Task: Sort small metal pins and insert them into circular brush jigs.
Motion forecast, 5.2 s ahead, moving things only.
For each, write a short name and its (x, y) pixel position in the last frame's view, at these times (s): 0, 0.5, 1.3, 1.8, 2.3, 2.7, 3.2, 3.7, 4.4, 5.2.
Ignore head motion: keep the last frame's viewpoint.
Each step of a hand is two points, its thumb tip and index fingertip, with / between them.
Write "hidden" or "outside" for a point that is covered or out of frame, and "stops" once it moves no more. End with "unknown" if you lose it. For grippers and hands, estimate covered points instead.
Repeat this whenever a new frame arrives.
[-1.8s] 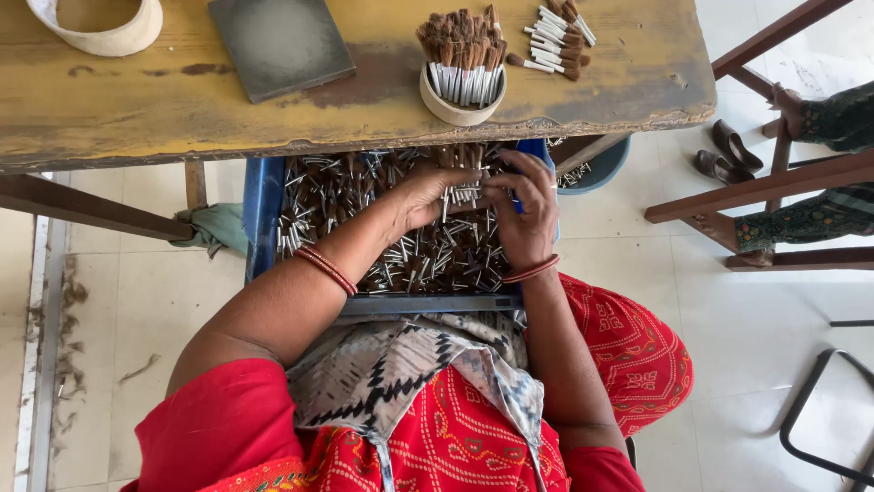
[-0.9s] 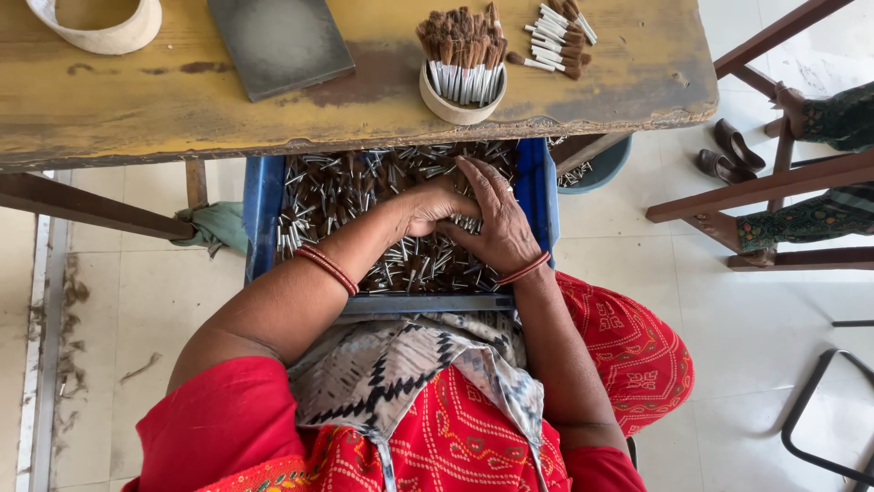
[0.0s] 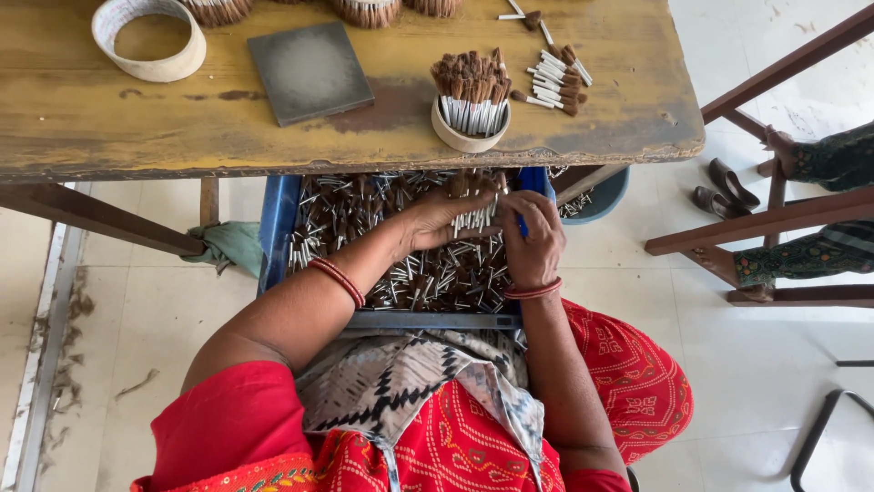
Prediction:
bunch of brown-bristled metal pins: (474, 205) (473, 221) (470, 206) (476, 207) (478, 205) (473, 199) (468, 223) (471, 220) (488, 210) (535, 208)
left hand: (487, 197)/(494, 183) (490, 232)/(505, 206) (480, 224)/(482, 202) (489, 230)/(483, 209) (485, 237)/(487, 200) (480, 220)/(487, 198) (488, 226)/(497, 204) (487, 243)/(502, 211) (488, 229)/(484, 182) (471, 221)/(460, 206)
right hand: (507, 208)/(507, 197) (449, 247)/(490, 174) (481, 211)/(488, 189) (498, 203)/(504, 184) (478, 219)/(487, 197) (479, 220)/(489, 210) (446, 253)/(478, 180) (450, 249)/(471, 180) (468, 227)/(500, 179) (559, 160)/(536, 180)

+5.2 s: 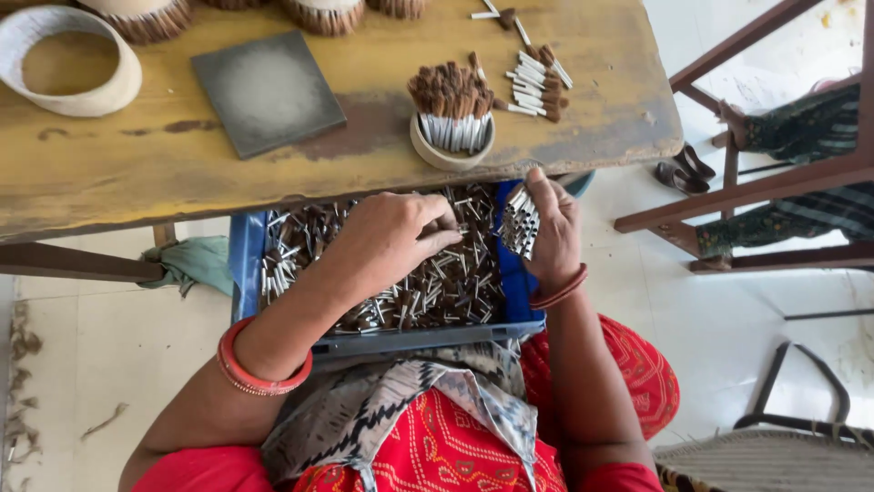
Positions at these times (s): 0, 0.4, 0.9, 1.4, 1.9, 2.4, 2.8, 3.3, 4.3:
bunch of brown-bristled metal pins: (519, 221) (447, 106) (431, 78) hidden hidden hidden hidden hidden hidden
bunch of brown-bristled metal pins: hidden hidden hidden hidden hidden (471, 227) (448, 236) (455, 226) (441, 236)
left hand: (455, 241)/(443, 226) (452, 160)/(411, 2) (448, 154)/outside (371, 259)/(447, 249) (470, 263)/(486, 247) (460, 248)/(446, 234) (460, 201)/(464, 215) (473, 245)/(465, 222) (465, 201)/(468, 213)
right hand: (542, 172)/(519, 193) (428, 83)/(437, 74) (409, 110)/(423, 13) (576, 200)/(559, 187) (544, 210)/(536, 201) (472, 238)/(473, 215) (458, 247)/(456, 236) (482, 226)/(481, 212) (460, 243)/(460, 228)

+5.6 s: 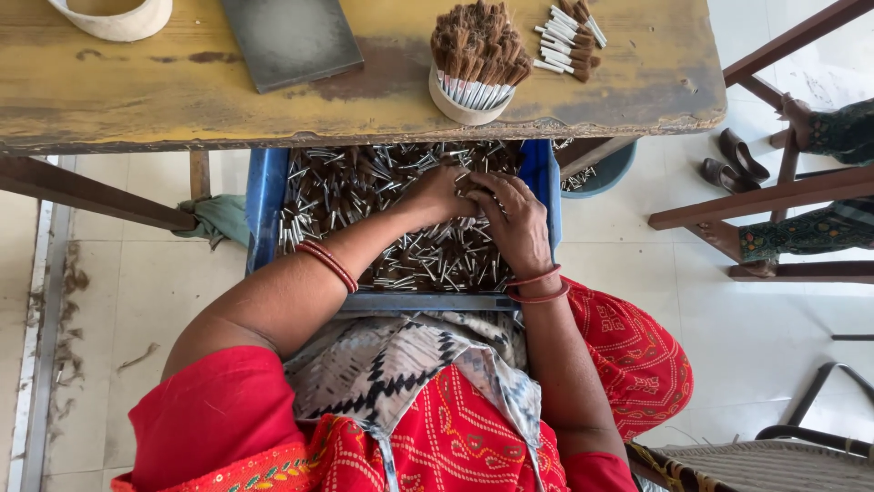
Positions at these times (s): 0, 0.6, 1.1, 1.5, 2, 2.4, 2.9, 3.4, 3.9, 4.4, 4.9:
left hand: (478, 216)/(479, 187) (470, 159)/(473, 163) (468, 148)/(480, 165) (483, 203)/(490, 183) (480, 182)/(481, 176) (472, 196)/(474, 173) (481, 174)/(485, 165) (478, 221)/(490, 184) (483, 184)/(481, 170) (481, 204)/(485, 177) (487, 196)/(480, 178)
right hand: (479, 196)/(477, 175) (482, 210)/(465, 177) (486, 195)/(485, 181) (446, 217)/(479, 148) (500, 184)/(500, 169) (463, 198)/(465, 172) (483, 191)/(483, 180) (445, 224)/(478, 147) (498, 187)/(497, 174) (488, 192)/(484, 180) (492, 186)/(496, 161)

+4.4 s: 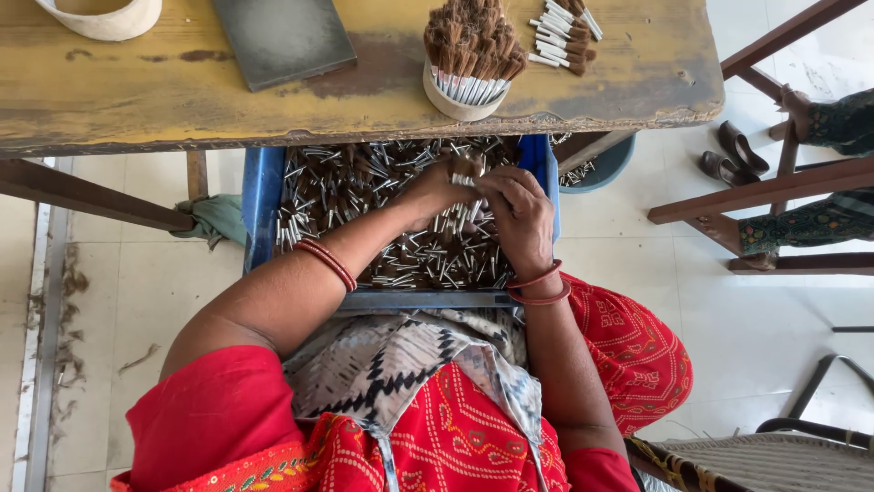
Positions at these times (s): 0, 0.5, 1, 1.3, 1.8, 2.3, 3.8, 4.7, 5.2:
bunch of brown-bristled metal pins: (464, 189) (466, 179) (456, 173) (467, 184) (459, 176) (464, 189) (464, 173) (474, 182) (473, 173)
left hand: (480, 201)/(483, 174) (485, 193)/(478, 176) (477, 165)/(482, 165) (482, 205)/(485, 176) (477, 162)/(484, 160) (485, 192)/(492, 179) (483, 192)/(482, 173) (487, 200)/(482, 178) (486, 202)/(491, 169)
right hand: (485, 189)/(482, 177) (490, 183)/(493, 157) (466, 197)/(467, 184) (479, 186)/(479, 163) (483, 190)/(478, 174) (455, 214)/(467, 156) (491, 186)/(491, 174) (480, 196)/(483, 179) (478, 197)/(482, 187)

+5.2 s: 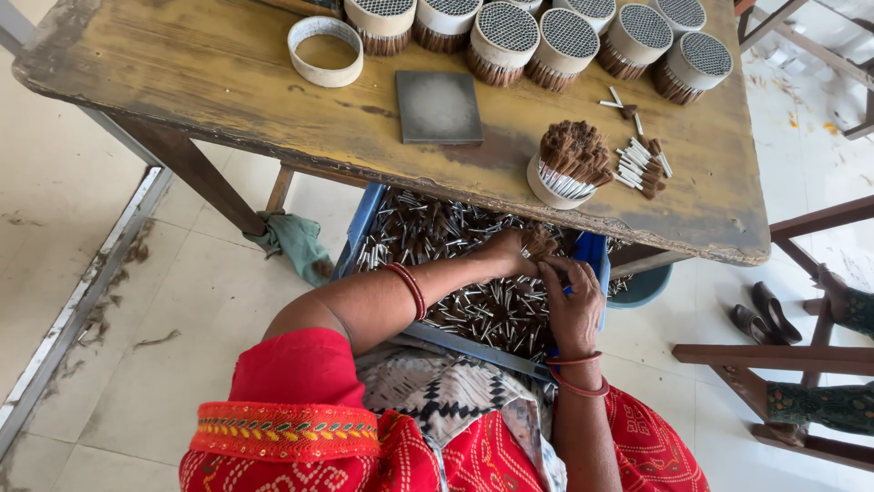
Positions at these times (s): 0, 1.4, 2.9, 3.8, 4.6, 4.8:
bunch of brown-bristled metal pins: (538, 247) (526, 271) (536, 261) (543, 269) stops
left hand: (545, 275)/(554, 248) (542, 293)/(547, 287) (535, 284)/(542, 258) (541, 294)/(559, 245) (545, 289)/(557, 241) (548, 291)/(564, 246)
right hand: (545, 266)/(551, 260) (508, 288)/(539, 237) (541, 267)/(556, 243) (557, 265)/(561, 253) (559, 264)/(558, 257) (561, 264)/(560, 261)

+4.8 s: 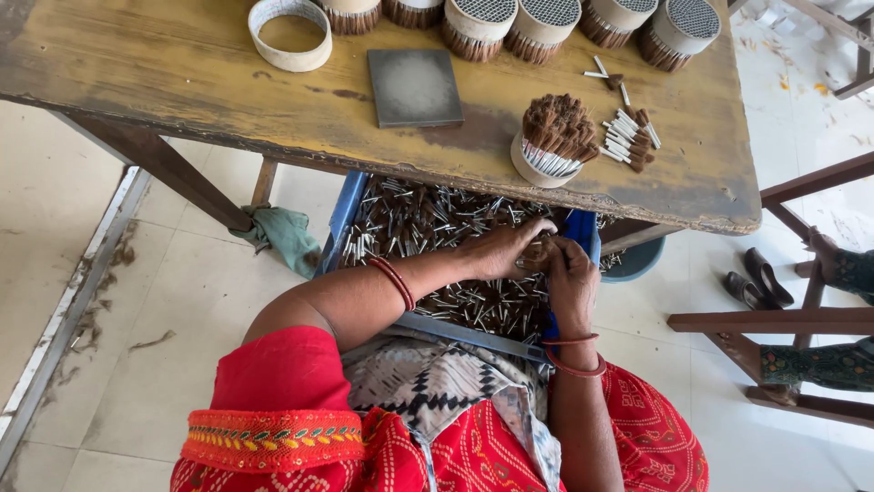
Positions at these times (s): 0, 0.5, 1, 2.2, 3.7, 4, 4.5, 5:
bunch of brown-bristled metal pins: (535, 251) (522, 232) (537, 251) (526, 228) (528, 242) (522, 235) (524, 245) (519, 246)
left hand: (539, 272)/(554, 226) (539, 232)/(539, 221) (532, 277)/(554, 225) (526, 255)/(522, 242) (535, 272)/(539, 248) (542, 232)/(546, 227) (543, 257)/(547, 243) (533, 262)/(538, 242)
right hand: (551, 245)/(551, 241) (539, 248)/(544, 242) (551, 243)/(549, 239) (538, 242)/(542, 230) (548, 241)/(553, 231) (552, 249)/(550, 240) (571, 240)/(572, 239) (490, 272)/(543, 211)

